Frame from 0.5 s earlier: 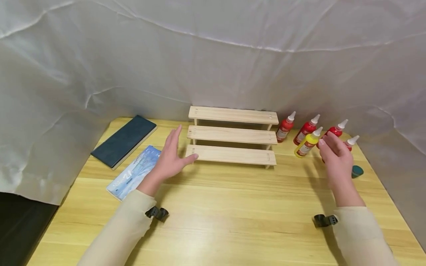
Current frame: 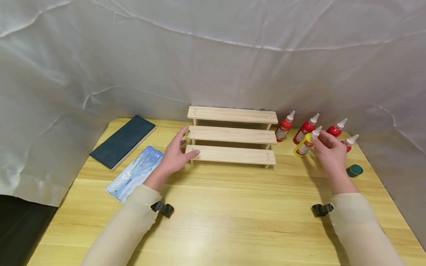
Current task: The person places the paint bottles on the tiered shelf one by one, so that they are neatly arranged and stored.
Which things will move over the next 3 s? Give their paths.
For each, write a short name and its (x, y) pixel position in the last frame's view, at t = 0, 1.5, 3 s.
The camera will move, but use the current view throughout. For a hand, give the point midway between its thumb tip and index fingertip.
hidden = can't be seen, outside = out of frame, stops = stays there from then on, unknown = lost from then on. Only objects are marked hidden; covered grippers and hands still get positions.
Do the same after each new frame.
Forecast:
yellow paint bottle: (306, 144) (304, 144) (285, 120)
right hand: (317, 133) (314, 133) (294, 104)

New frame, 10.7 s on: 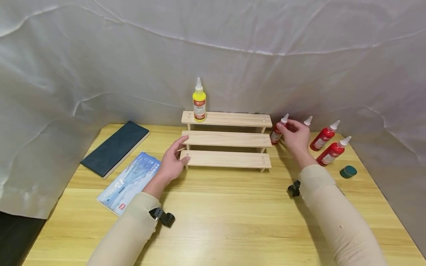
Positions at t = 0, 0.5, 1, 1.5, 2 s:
red paint bottle: (278, 132) (278, 133) (282, 131) (287, 126) (284, 116)
right hand: (282, 122) (283, 123) (289, 120) (295, 114) (291, 103)

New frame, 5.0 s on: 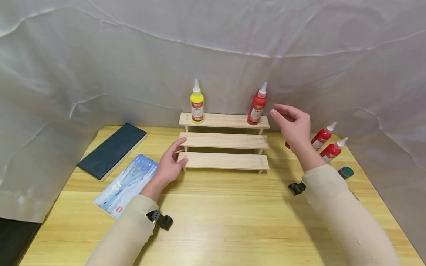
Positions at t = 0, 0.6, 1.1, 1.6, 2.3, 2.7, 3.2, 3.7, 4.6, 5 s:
red paint bottle: (331, 152) (331, 152) (331, 152) (331, 152) (331, 152) (331, 152) (327, 155) (326, 156) (325, 157) (322, 155)
right hand: (275, 108) (293, 126) (311, 141) (332, 149) (350, 145) (342, 142) (335, 144) (334, 145) (337, 144) (334, 141)

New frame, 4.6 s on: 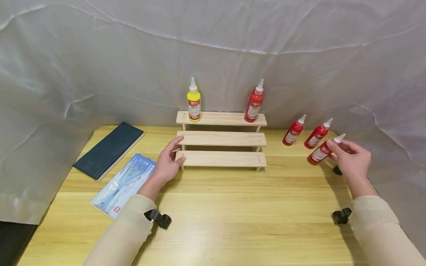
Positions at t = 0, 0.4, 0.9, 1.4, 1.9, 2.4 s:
red paint bottle: (322, 152) (318, 150) (308, 143) (296, 139) (274, 135) (255, 129)
right hand: (333, 141) (330, 138) (323, 132) (312, 126) (293, 120) (269, 114)

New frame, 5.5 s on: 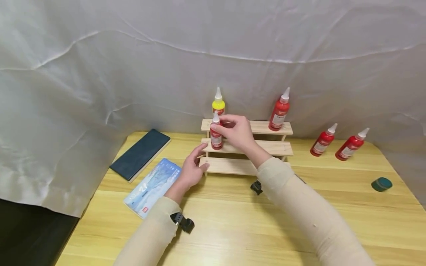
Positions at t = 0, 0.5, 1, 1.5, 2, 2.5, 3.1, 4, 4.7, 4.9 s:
right hand: (214, 123) (217, 122) (229, 128) (244, 136) (267, 145) (290, 151) (319, 148) (333, 133) (329, 130) (328, 131)

